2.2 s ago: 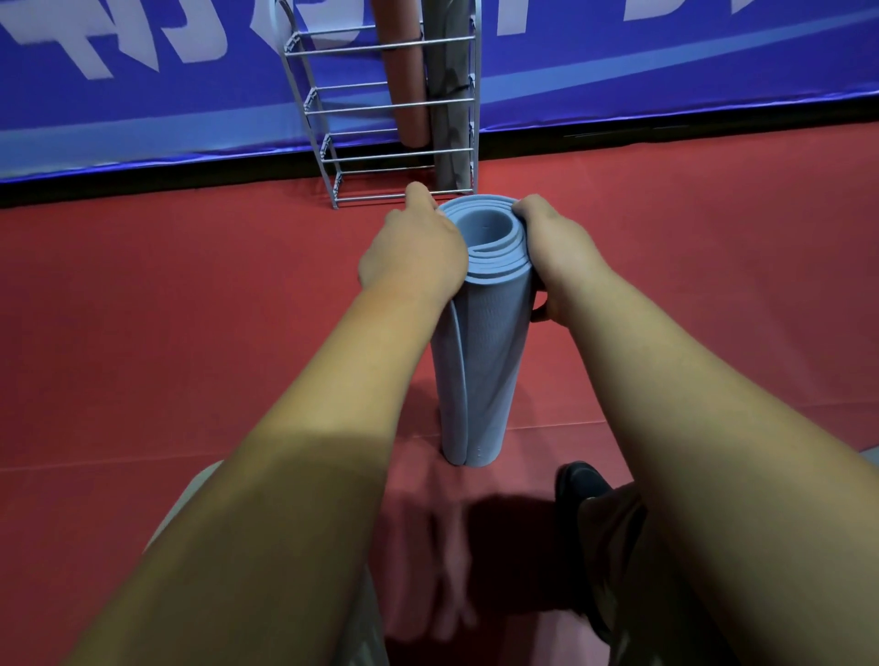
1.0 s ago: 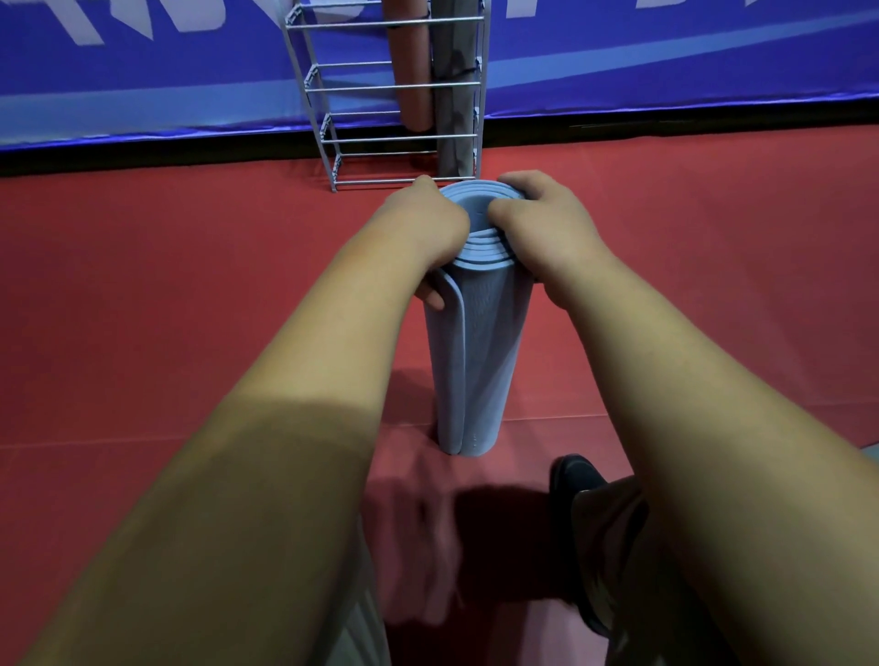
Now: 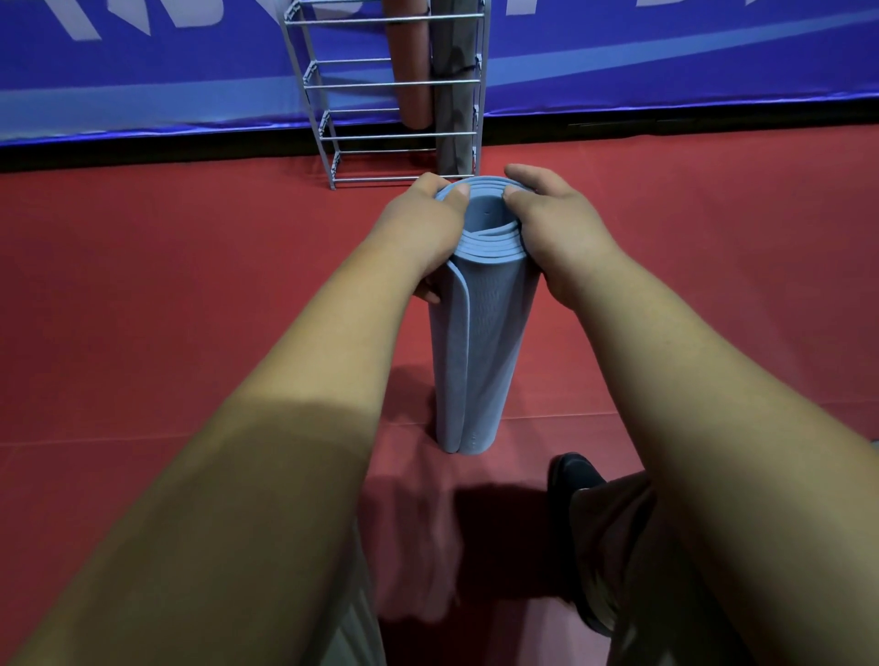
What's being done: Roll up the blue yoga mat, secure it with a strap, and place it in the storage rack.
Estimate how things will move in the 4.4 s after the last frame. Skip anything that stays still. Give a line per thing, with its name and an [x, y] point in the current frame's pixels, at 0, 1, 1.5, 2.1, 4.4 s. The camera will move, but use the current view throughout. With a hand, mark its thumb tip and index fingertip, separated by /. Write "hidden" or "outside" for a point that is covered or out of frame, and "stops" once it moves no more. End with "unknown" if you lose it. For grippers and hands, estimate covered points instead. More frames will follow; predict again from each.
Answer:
blue yoga mat: [479, 319] [443, 306] [372, 287] [316, 347] [170, 525]
left hand: [466, 187]/[462, 201] [395, 219]/[404, 209] [347, 293]/[349, 245] [300, 341]/[306, 272] outside
right hand: [506, 198]/[502, 174] [457, 165]/[463, 197] [372, 283]/[412, 253] [317, 335]/[316, 299] [74, 651]/[82, 615]

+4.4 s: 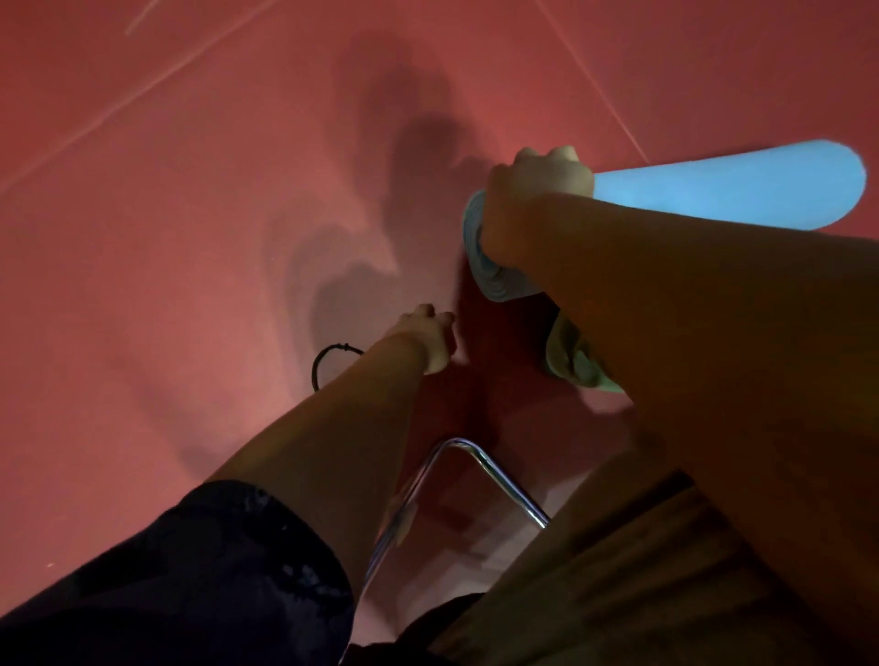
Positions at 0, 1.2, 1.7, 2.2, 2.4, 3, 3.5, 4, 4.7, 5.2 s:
blue yoga mat: [673, 199] [673, 198] [678, 188] [684, 176] [794, 181] outside outside outside outside outside
black elastic strap: [334, 360] [331, 355] [378, 326] [448, 283] [521, 241] hidden hidden hidden hidden outside
left hand: [442, 351]/[447, 324] [404, 355]/[393, 311] unknown
right hand: [494, 209]/[503, 178] [501, 225]/[513, 205] unknown

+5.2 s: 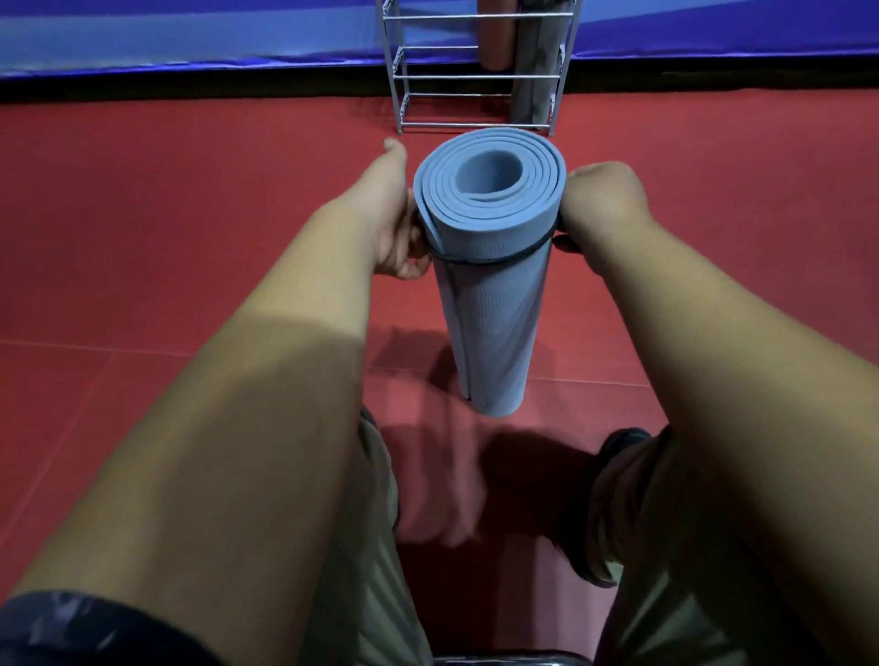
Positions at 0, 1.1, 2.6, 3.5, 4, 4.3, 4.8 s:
blue yoga mat: [490, 282] [506, 276] [506, 276] [506, 276] [506, 276] [506, 276] [511, 306]
black elastic strap: [492, 261] [503, 281] [498, 352] [497, 347] [497, 349] [499, 351] [498, 357]
left hand: [396, 139]/[426, 200] [452, 278]/[464, 274] [438, 313]/[443, 317] [445, 336]/[459, 327] [449, 343]/[469, 314] [446, 322]/[452, 316] [486, 146]/[482, 155]
right hand: [554, 202]/[565, 199] [548, 283]/[536, 282] [558, 312]/[552, 323] [547, 336]/[535, 334] [546, 346]/[539, 342] [546, 336]/[545, 344] [549, 129]/[556, 160]

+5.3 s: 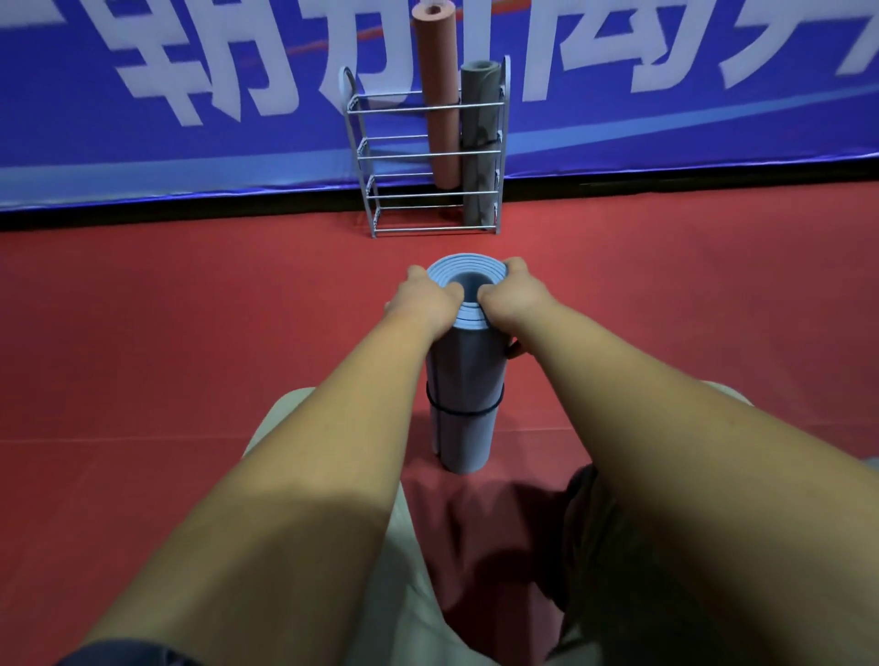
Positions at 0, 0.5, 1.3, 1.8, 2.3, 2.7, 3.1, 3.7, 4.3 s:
blue yoga mat: [467, 368] [458, 343] [452, 274] [459, 209] outside outside outside outside outside
black elastic strap: [466, 412] [466, 412] [458, 355] [462, 319] [442, 51] outside outside outside [385, 35]
left hand: [452, 289]/[425, 287] [437, 275]/[426, 280] [437, 216]/[426, 228] [443, 160]/[425, 176] outside outside outside outside outside
right hand: [486, 292]/[496, 274] [476, 276]/[487, 268] [465, 210]/[495, 215] [472, 158]/[469, 166] outside outside outside outside outside

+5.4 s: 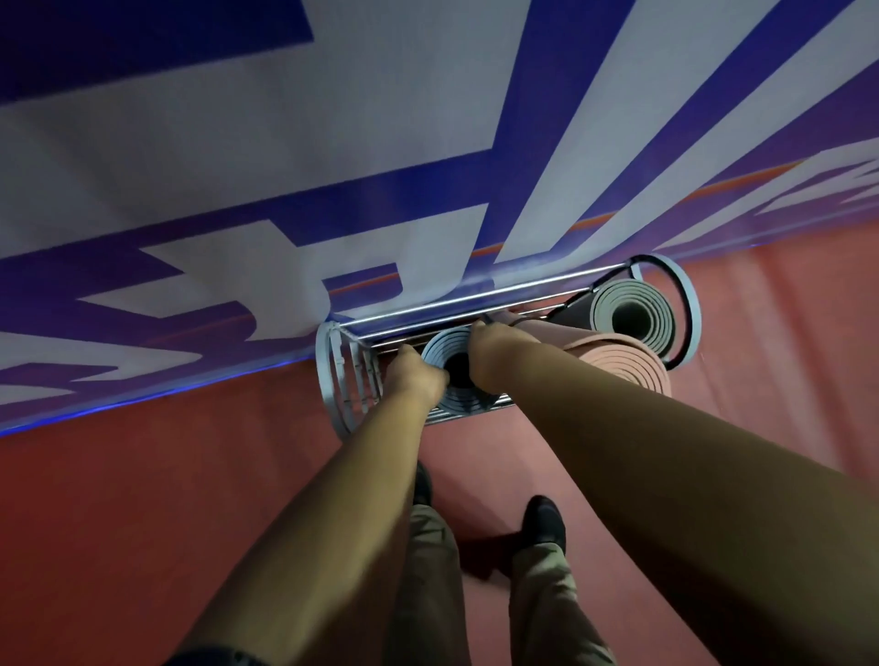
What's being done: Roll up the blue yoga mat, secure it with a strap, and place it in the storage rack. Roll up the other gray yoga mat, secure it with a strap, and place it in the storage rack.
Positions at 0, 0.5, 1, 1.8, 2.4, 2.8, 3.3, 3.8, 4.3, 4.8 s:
left hand: [445, 379]/[419, 363] [445, 378]/[436, 371] [450, 376]/[450, 375] outside outside outside outside outside outside outside
right hand: [480, 362]/[483, 345] [484, 373]/[480, 351] [567, 357]/[568, 353] outside outside outside outside outside outside outside

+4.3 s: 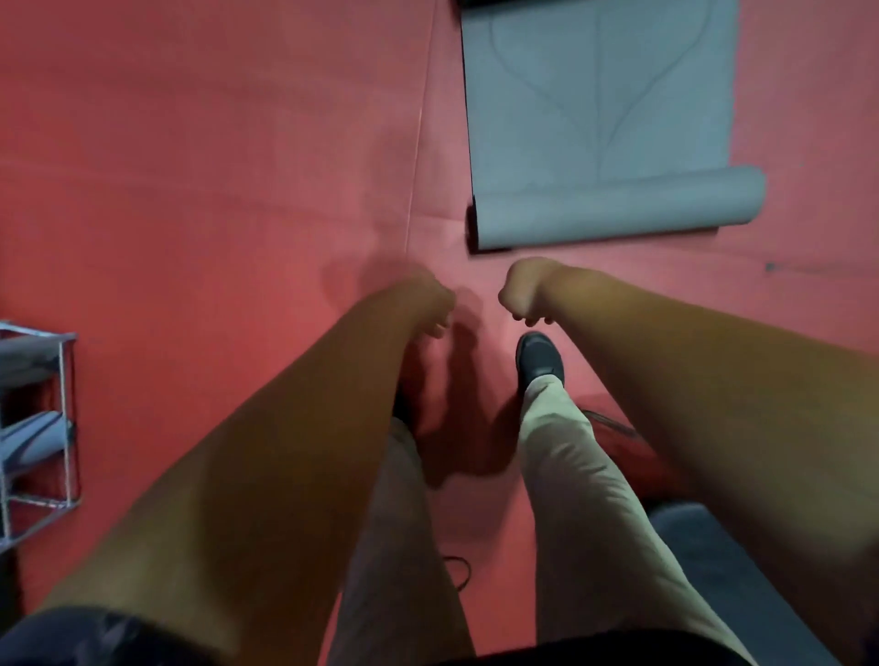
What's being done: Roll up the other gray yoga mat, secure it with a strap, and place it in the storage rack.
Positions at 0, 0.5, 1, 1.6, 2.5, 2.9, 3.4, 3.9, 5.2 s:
gray yoga mat with line pattern: [602, 110] [602, 110] [568, 190] [464, 257] [280, 479] [324, 460] [360, 463] [348, 482] [395, 555]
left hand: [442, 305]/[444, 319] [498, 279]/[490, 289] [480, 270]/[479, 282] [376, 277]/[395, 280] [290, 515]/[292, 506] [333, 489]/[332, 495] [427, 489]/[410, 471] [398, 495]/[374, 475] [398, 544]/[368, 557]
right hand: [525, 301]/[520, 322] [559, 243]/[567, 232] [523, 237]/[518, 193] [420, 294]/[413, 289] [312, 539]/[297, 542] [385, 455]/[378, 422] [450, 439]/[423, 428] [422, 433]/[410, 435] [422, 490]/[406, 472]

